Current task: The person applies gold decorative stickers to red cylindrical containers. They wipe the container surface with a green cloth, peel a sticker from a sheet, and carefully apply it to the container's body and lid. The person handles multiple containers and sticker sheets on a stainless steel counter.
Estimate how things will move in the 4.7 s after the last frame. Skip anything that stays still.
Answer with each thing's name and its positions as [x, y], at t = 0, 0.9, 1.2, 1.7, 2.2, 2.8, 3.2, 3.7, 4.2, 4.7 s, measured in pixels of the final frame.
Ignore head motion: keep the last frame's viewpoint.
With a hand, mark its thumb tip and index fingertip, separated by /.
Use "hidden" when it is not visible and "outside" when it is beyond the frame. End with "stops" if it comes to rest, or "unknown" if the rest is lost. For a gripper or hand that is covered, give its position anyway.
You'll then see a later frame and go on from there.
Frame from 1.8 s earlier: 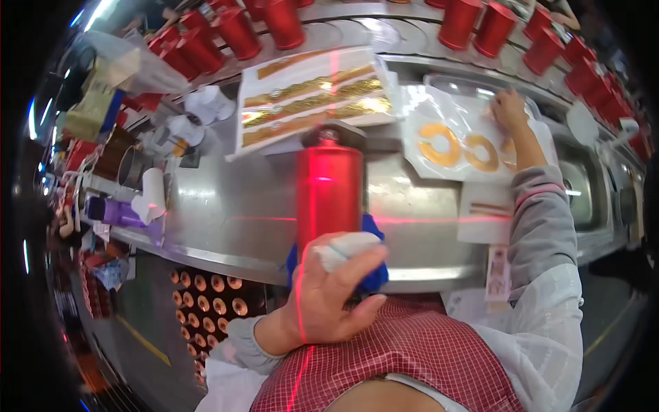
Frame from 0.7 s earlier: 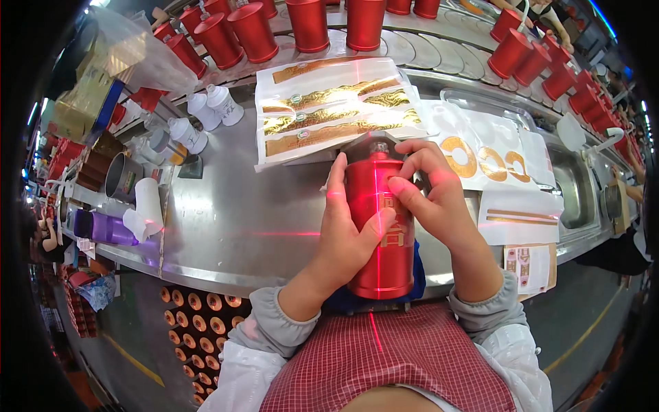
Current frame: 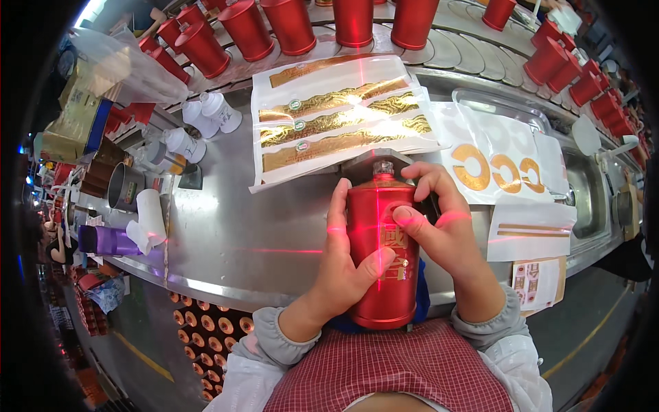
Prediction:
red bottle with gold lettering: [383, 250] [382, 250] [384, 274] [387, 284] [382, 266] [382, 255] [381, 250] stops
dark green scraper card: [428, 208] [429, 210] [433, 251] [435, 270] hidden hidden hidden [422, 234] [421, 238] [423, 242]
gold lettering sticker: [396, 245] [391, 240] [395, 277] [396, 291] [387, 250] [387, 238] [387, 233] stops
left hand: [393, 251]/[340, 181] [375, 232]/[346, 182] [379, 285]/[344, 200] [393, 310]/[335, 205] [374, 250]/[352, 192] [363, 222]/[359, 183] [361, 220]/[351, 180] [392, 254]/[334, 177] [387, 248]/[336, 181] [395, 239]/[337, 176]
right hand: [394, 218]/[420, 199] [412, 216]/[413, 174] [407, 276]/[423, 199] [403, 305]/[428, 206] [400, 272]/[421, 187] [398, 248]/[419, 174] [395, 241]/[419, 170] [398, 262]/[417, 186] [394, 261]/[419, 186] [393, 270]/[417, 190]

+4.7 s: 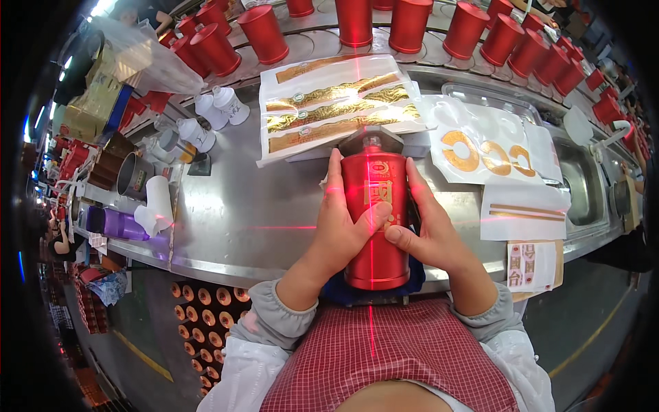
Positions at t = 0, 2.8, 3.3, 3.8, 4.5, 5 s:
dark green scraper card: [413, 211] hidden hidden hidden [420, 190] [419, 190]
gold lettering sticker: [380, 200] [364, 194] [371, 203] [372, 201] [385, 200] [386, 204]
right hand: [385, 235]/[407, 167] [402, 240]/[407, 211] [417, 246]/[420, 217] [418, 233]/[416, 195] [402, 197]/[412, 158] [393, 204]/[410, 154]

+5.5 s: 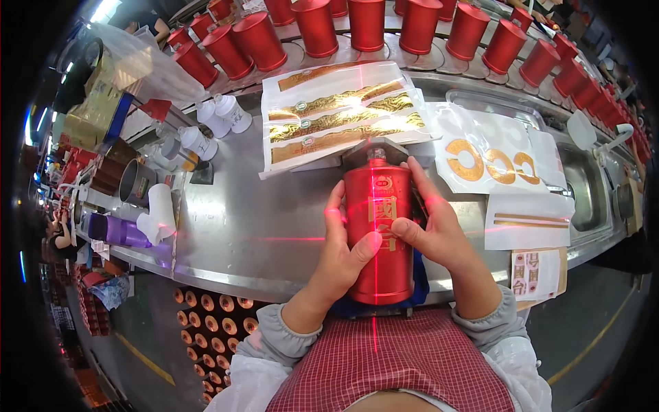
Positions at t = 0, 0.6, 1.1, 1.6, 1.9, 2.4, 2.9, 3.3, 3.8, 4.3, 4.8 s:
dark green scraper card: [418, 204] [432, 185] [431, 197] [426, 197] [427, 206] [449, 207] [436, 217] [442, 206] [427, 191] [439, 200] [435, 194]
small white wiping cloth: hidden hidden [331, 169] [349, 184] [363, 181] [328, 192] [327, 187] [327, 166] [346, 145] [376, 139] [364, 138]
left hand: [378, 234]/[346, 183] [378, 231]/[347, 182] [385, 206]/[351, 156] [381, 233]/[360, 173] [387, 226]/[381, 174] [338, 214]/[329, 183] [372, 221]/[348, 175] [350, 190]/[349, 153] [360, 179]/[378, 164] [378, 182]/[384, 176] [359, 183]/[384, 174]
right hand: [393, 226]/[411, 163] [429, 188]/[438, 158] [431, 191]/[432, 157] [411, 206]/[419, 166] [415, 215]/[421, 181] [453, 200]/[454, 169] [440, 214]/[434, 185] [448, 193]/[450, 172] [427, 179]/[424, 159] [440, 190]/[438, 170] [437, 185]/[433, 166]

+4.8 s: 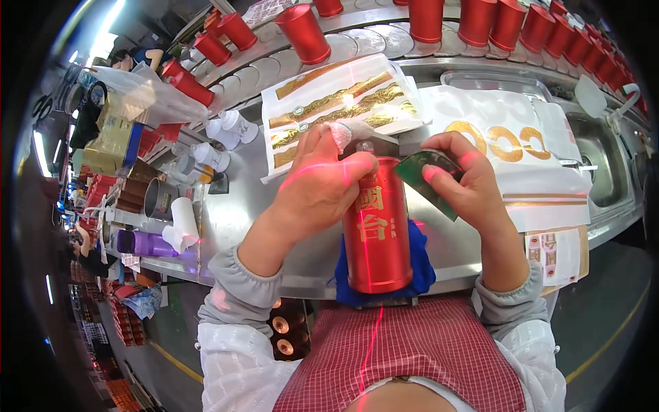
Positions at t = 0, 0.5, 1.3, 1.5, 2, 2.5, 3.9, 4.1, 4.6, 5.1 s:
red bottle with gold lettering: [375, 224] [375, 222] [376, 223] [380, 229] [378, 211] [381, 206] hidden hidden hidden hidden
plain red bottle: hidden hidden hidden hidden hidden hidden hidden hidden [318, 109] [378, 244]
dark green scraper card: [428, 180] [426, 176] [401, 147] [439, 173] [519, 243] [552, 240] [575, 230] [576, 234] [565, 222] [531, 244]
small white wiping cloth: [348, 133] [345, 134] [337, 135] [355, 145] hidden hidden hidden hidden hidden hidden
gold lettering sticker: hidden hidden hidden hidden [498, 248] [534, 246] [564, 229] [568, 229] [550, 220] [510, 249]
white sheet of lettering stickers: hidden hidden hidden hidden hidden hidden outside outside [264, 5] [264, 5]
left hand: [350, 177]/[372, 165] [348, 178]/[373, 165] [355, 189]/[356, 178] [375, 208]/[377, 192] [392, 170]/[361, 137] [391, 160]/[356, 94] [306, 2]/[293, 4] outside/[294, 4] [222, 33]/[258, 30] [342, 161]/[367, 169]
right hand: [428, 170]/[424, 152] [427, 166]/[423, 149] [420, 183]/[402, 161] [386, 213]/[390, 200] [513, 243]/[518, 244] [551, 243]/[552, 244] [579, 232]/[578, 236] [580, 234]/[579, 239] [566, 222]/[565, 227] [526, 248]/[527, 249]

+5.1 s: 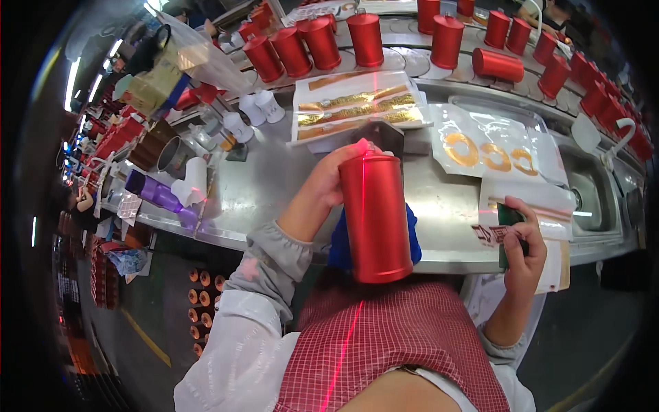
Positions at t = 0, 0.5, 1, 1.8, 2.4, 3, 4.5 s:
plain red bottle: [375, 216] [375, 201] [370, 193] [377, 201] [376, 206] [372, 201] [288, 185]
dark green scraper card: [510, 232] [455, 204] hidden hidden hidden hidden hidden
gold lettering sticker: [490, 235] [430, 211] [358, 218] [512, 137] [517, 134] [504, 112] hidden
left hand: [359, 140]/[377, 151] [369, 131]/[385, 142] [354, 123]/[379, 132] [374, 256]/[348, 196] [377, 256]/[345, 190] [355, 233]/[329, 177] [314, 215]/[266, 171]
right hand: [505, 235]/[506, 236] [432, 221]/[434, 211] [363, 238]/[370, 228] [509, 123]/[510, 123] [518, 128]/[524, 127] [510, 113]/[512, 116] [323, 222]/[317, 175]

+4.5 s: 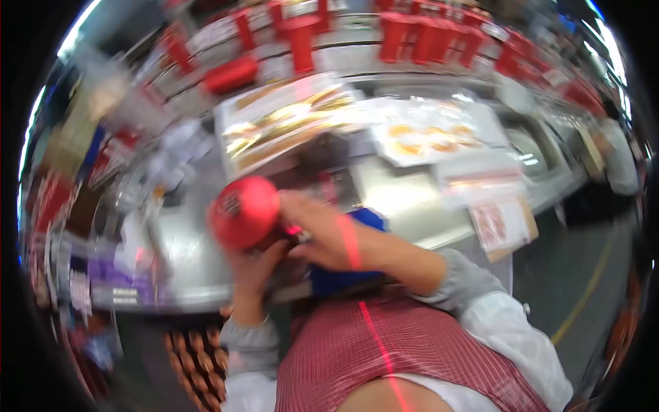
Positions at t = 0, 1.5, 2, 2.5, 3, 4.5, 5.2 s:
plain red bottle: [247, 218] hidden hidden hidden hidden hidden [592, 61]
left hand: [284, 244]/[216, 207] [553, 141]/[570, 120] [532, 52]/[542, 51] [540, 31]/[543, 29] [574, 61]/[568, 54] [586, 88]/[584, 81] [596, 97]/[591, 83]
right hand: [298, 250]/[280, 199] [546, 174]/[549, 167] [543, 183]/[543, 173] [547, 183]/[546, 176] [564, 168]/[563, 161] [567, 169]/[567, 164] [591, 140]/[557, 80]

